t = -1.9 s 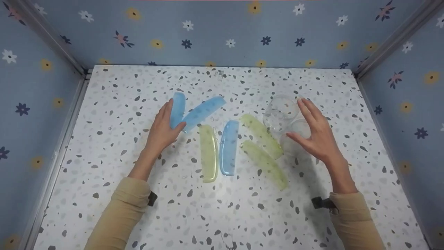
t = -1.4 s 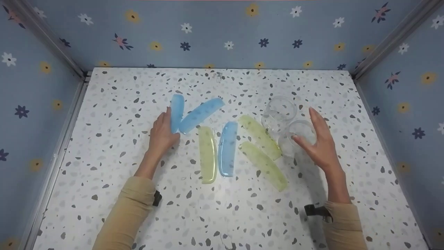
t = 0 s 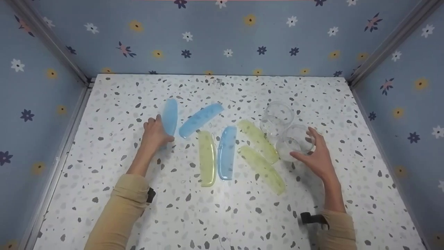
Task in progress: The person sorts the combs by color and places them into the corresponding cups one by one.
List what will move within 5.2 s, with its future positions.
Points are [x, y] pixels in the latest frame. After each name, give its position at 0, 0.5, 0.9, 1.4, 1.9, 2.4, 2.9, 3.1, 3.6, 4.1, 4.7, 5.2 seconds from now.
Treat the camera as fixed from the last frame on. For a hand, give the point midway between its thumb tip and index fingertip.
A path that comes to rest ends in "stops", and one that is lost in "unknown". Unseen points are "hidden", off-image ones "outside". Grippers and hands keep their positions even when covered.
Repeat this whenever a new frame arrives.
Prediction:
blue plastic comb: [169, 117] [180, 107] [201, 102] [236, 105] [279, 111] [299, 117] [306, 129] [305, 136] [305, 139] [304, 141] stops
left hand: [161, 124] [171, 117] [193, 112] [231, 111] [271, 118] [292, 122] [296, 131] [296, 134] [295, 137] [287, 132] [250, 124] [231, 128]

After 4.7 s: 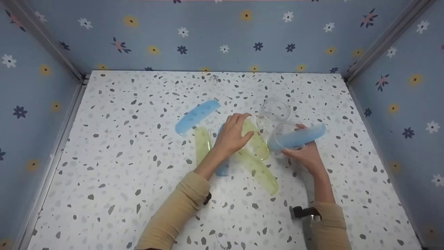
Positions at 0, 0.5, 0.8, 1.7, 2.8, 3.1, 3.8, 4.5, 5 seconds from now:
blue plastic comb: [223, 167] [223, 167] [224, 158] [226, 147] [247, 120] [263, 113] [296, 109] [310, 121] [311, 129]
left hand: [246, 120] [227, 124] [224, 129] [221, 132] [240, 116] [257, 109] [293, 104] [308, 116] [307, 125]

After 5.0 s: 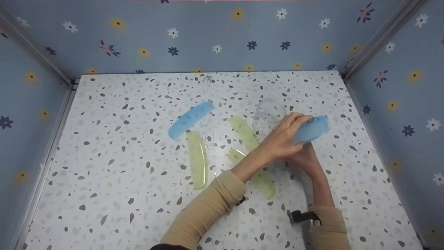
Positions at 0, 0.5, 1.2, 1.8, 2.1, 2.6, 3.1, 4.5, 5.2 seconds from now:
blue plastic comb: [307, 131] [303, 136] [296, 137] stops
blue plastic comb: [191, 119] [191, 119] [191, 119] [191, 119] [191, 119] [197, 113] [196, 114] [205, 102] [234, 98]
left hand: [303, 127] [299, 130] [267, 117] [233, 107] [218, 108] [196, 107] [191, 111] [199, 100] [228, 95]

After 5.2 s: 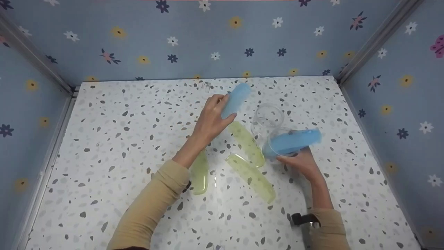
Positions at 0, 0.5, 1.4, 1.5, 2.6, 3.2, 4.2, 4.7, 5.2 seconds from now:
blue plastic comb: [293, 144] [293, 144] [293, 144] [293, 144] [293, 144] [293, 144] [299, 139] [303, 138] [307, 137]
blue plastic comb: [293, 142] [293, 142] [293, 142] [293, 142] [293, 142] [293, 142] [298, 137] [302, 136] [306, 135]
blue plastic comb: [233, 103] [257, 104] [299, 121] [299, 124] [297, 138] [294, 137] [298, 135] [303, 134] [306, 133]
clear plastic cup: [281, 144] [281, 145] [286, 149] [286, 150] [289, 148] [284, 144] [285, 142] [289, 141] [292, 140]
left hand: [228, 101] [253, 102] [295, 118] [295, 119] [293, 130] [273, 131] [254, 150] [250, 159] [249, 167]
right hand: [280, 141] [280, 140] [281, 139] [280, 139] [280, 140] [280, 141] [289, 140] [292, 138] [297, 136]

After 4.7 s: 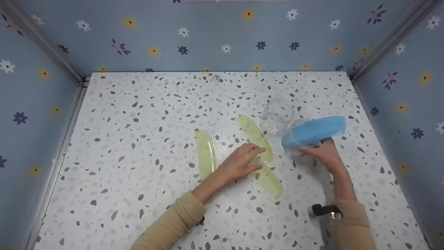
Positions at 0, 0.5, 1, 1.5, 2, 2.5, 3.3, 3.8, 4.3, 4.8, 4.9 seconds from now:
blue plastic comb: [314, 135] [317, 134] [322, 134] [329, 133] [333, 132] stops
blue plastic comb: [314, 133] [317, 132] [322, 132] [328, 131] [331, 129] stops
blue plastic comb: [314, 131] [317, 130] [321, 129] [327, 128] [329, 127] stops
yellow-green plastic comb: [264, 174] [264, 174] [264, 175] [265, 175] [265, 176] [265, 176] [267, 177] [269, 170] [267, 162] [258, 151] [256, 148]
clear plastic cup: [300, 138] [303, 136] [306, 136] [309, 134] [311, 132] stops
left hand: [259, 154] [257, 162] [256, 165] [256, 167] [256, 170] [256, 169] [259, 170] [260, 162] [258, 155] [252, 147] [251, 145]
right hand: [303, 134] [308, 132] [311, 132] [311, 130] [314, 129] [319, 127] [356, 113] [361, 102] [343, 93] [310, 94] [304, 95]

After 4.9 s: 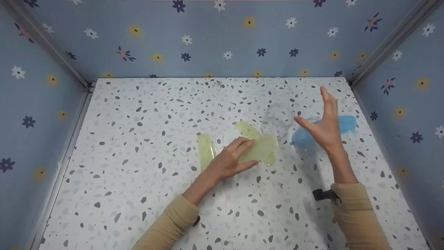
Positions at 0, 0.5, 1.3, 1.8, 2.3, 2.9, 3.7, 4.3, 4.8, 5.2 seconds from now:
yellow-green plastic comb: [257, 151] [251, 143] [244, 138] [241, 131] [241, 123] [250, 117] [262, 115] [269, 118] [271, 123] [270, 126]
yellow-green plastic comb: [253, 135] [253, 135] [253, 135] [253, 135] [255, 148] [251, 152] [247, 155] stops
clear plastic cup: [277, 121] [277, 121] [277, 121] [274, 123] [269, 126] [265, 130] [263, 134] [265, 134] [268, 135] [269, 136]
left hand: [252, 148] [245, 142] [239, 135] [237, 128] [238, 120] [246, 115] [258, 108] [266, 112] [267, 119] [266, 122]
right hand: [304, 100] [280, 106] [272, 113] [270, 116] [265, 119] [261, 124] [259, 126] stops

